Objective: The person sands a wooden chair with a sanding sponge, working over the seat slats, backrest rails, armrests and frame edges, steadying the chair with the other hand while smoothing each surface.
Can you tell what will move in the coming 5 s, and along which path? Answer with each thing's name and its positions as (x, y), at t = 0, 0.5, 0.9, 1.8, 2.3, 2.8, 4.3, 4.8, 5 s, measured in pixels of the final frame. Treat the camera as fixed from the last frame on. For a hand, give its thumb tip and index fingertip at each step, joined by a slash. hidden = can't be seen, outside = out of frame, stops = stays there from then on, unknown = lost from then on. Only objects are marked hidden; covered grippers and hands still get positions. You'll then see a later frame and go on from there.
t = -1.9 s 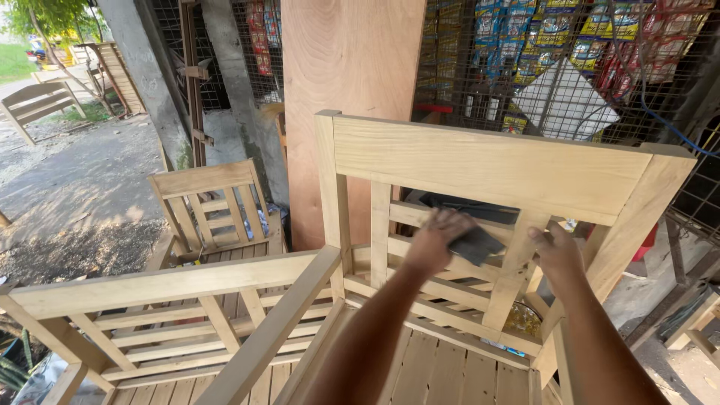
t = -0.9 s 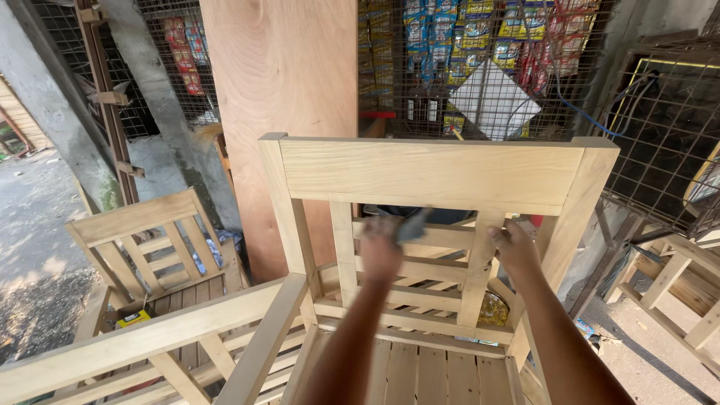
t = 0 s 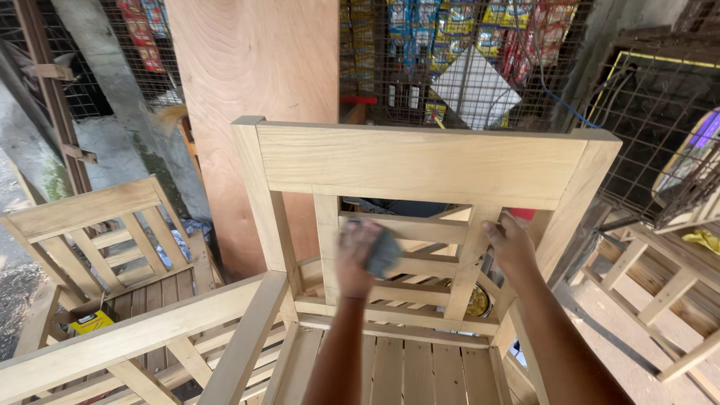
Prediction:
dark gray sanding sponge: (376, 249) (373, 258) (441, 263) (437, 257) (432, 257) (423, 223) (497, 244) (486, 259) (466, 297)
left hand: (381, 251)/(379, 227) (366, 255)/(384, 236) (426, 263)/(450, 247) (419, 252)/(446, 239) (411, 250)/(434, 235) (403, 236)/(420, 210) (469, 235)/(493, 214) (461, 264)/(484, 247) (459, 283)/(483, 265)
right hand: (484, 223)/(489, 221) (487, 223)/(487, 221) (492, 227)/(489, 218) (489, 227)/(493, 222) (488, 228)/(488, 220) (486, 229)/(485, 226) (512, 229)/(487, 230) (491, 328)/(490, 292) (499, 338)/(492, 300)

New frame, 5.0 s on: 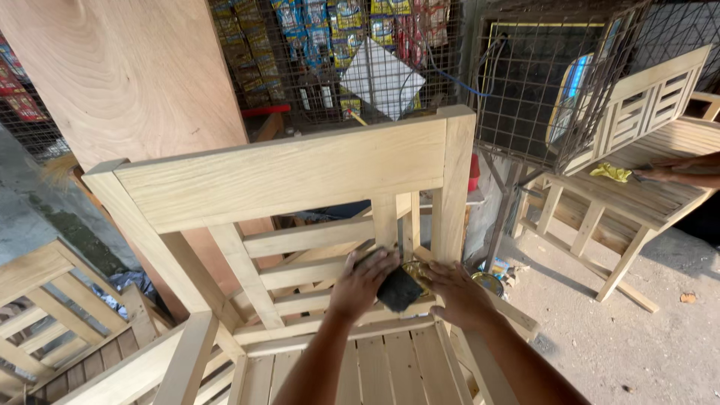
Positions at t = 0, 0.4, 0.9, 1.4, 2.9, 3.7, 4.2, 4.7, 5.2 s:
dark gray sanding sponge: (393, 283) (395, 280) (405, 292) (391, 329) (406, 296) (415, 329) (437, 245) (430, 231) (479, 208)
left hand: (385, 272)/(402, 249) (385, 262)/(403, 241) (398, 281)/(414, 262) (386, 320)/(400, 300) (392, 289)/(407, 273) (399, 336)/(407, 314) (451, 254)/(421, 230) (452, 252)/(424, 238) (463, 225)/(456, 187)
right hand: (432, 312)/(420, 278) (435, 304)/(422, 274) (438, 295)/(432, 289) (445, 294)/(442, 278) (436, 312)/(425, 292) (432, 306)/(428, 285) (451, 326)/(463, 291) (453, 318)/(462, 288) (464, 308)/(472, 284)

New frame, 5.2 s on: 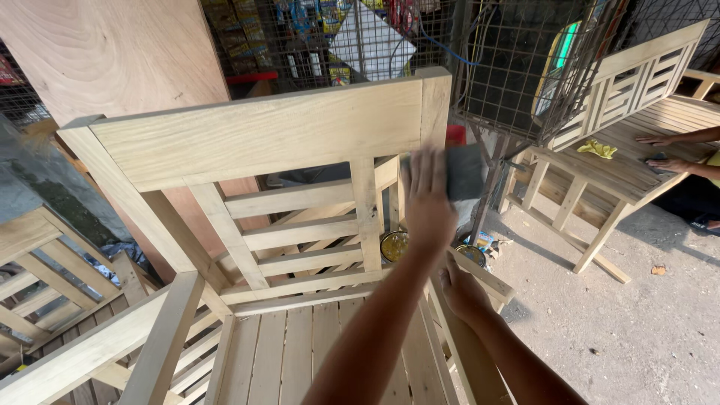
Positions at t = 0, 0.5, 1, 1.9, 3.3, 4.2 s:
dark gray sanding sponge: (456, 173) (430, 234) (439, 296) (263, 277) (281, 247) (365, 243)
left hand: (441, 190)/(434, 152) (420, 235)/(438, 223) (449, 311)/(448, 284) (270, 275)/(249, 265) (285, 258)/(269, 235) (351, 242)/(366, 226)
right hand: (442, 271)/(451, 249) (452, 270)/(457, 257) (481, 254)/(487, 246) (380, 213)/(392, 212) (373, 216)/(386, 210) (377, 217)/(389, 206)

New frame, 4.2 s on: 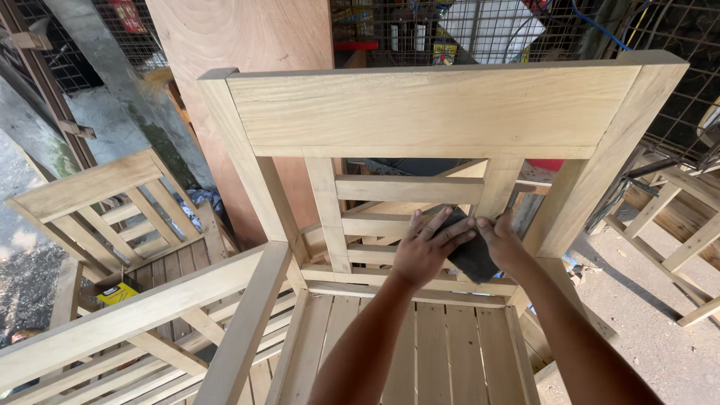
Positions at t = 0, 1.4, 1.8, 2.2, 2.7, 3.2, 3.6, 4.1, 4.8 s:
dark gray sanding sponge: (466, 247) (353, 264) (452, 283) (400, 290) (377, 287) (372, 285) (407, 290) (425, 288) (419, 299)
left hand: (448, 242)/(471, 229) (332, 268)/(349, 248) (425, 277)/(448, 265) (376, 283)/(403, 273) (359, 277)/(383, 268) (355, 273)/(378, 263) (393, 282)/(414, 269) (408, 277)/(430, 267) (395, 295)/(414, 279)
right hand: (481, 219)/(494, 209) (473, 235)/(483, 222) (477, 243)/(482, 229) (475, 250)/(482, 242) (473, 246)/(480, 231) (475, 244)/(480, 231) (477, 244)/(481, 233) (479, 244)/(485, 232) (481, 244)/(490, 230)

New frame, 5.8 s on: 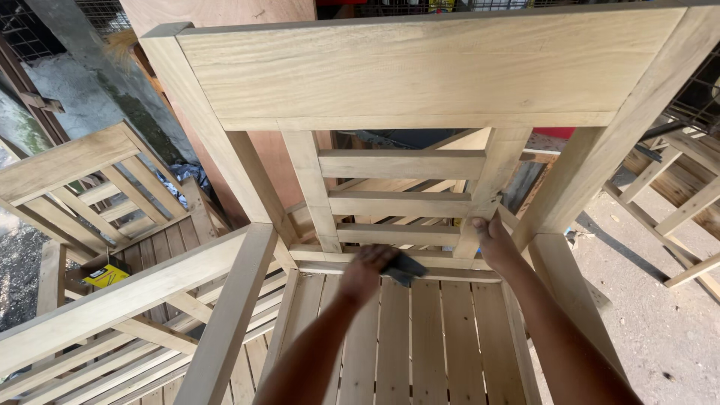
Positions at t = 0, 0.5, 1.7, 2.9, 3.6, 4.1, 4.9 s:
dark gray sanding sponge: (399, 267) (387, 256) (410, 257) (427, 262) (451, 265) (450, 270) (452, 272)
left hand: (379, 266)/(393, 250) (369, 262)/(388, 247) (398, 262)/(401, 240) (402, 263)/(421, 249) (413, 265)/(430, 255) (409, 265)/(434, 251) (418, 267)/(442, 251)
right hand: (476, 218)/(482, 204) (468, 240)/(479, 238) (468, 293)/(476, 247) (473, 299)/(481, 245) (476, 301)/(483, 255) stops

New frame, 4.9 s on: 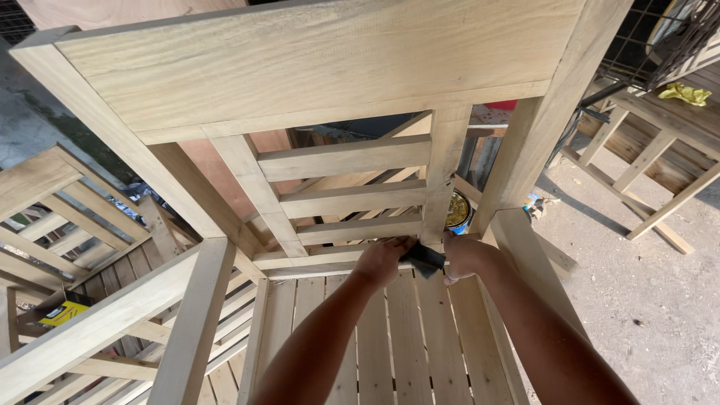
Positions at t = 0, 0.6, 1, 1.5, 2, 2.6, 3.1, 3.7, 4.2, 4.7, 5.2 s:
dark gray sanding sponge: (422, 258) (419, 260) (409, 271) (351, 262) (360, 254) (273, 274) (325, 270) (315, 268) (253, 274) (269, 271) (286, 273)
left hand: (389, 257)/(410, 239) (391, 258)/(406, 240) (393, 266)/(405, 252) (340, 268)/(343, 244) (353, 267)/(345, 240) (290, 261)/(314, 263) (332, 256)/(358, 250) (327, 252)/(348, 251) (265, 258)/(281, 239) (281, 255)/(301, 251) (293, 259)/(308, 254)
right hand: (449, 284)/(451, 237) (448, 284)/(450, 235) (447, 283)/(450, 234) (448, 283)/(451, 236) (448, 282)/(450, 234) (452, 274)/(453, 228) (461, 266)/(455, 232) (462, 258)/(454, 225) (465, 259)/(456, 225) (467, 261)/(463, 225) (473, 265)/(463, 232)

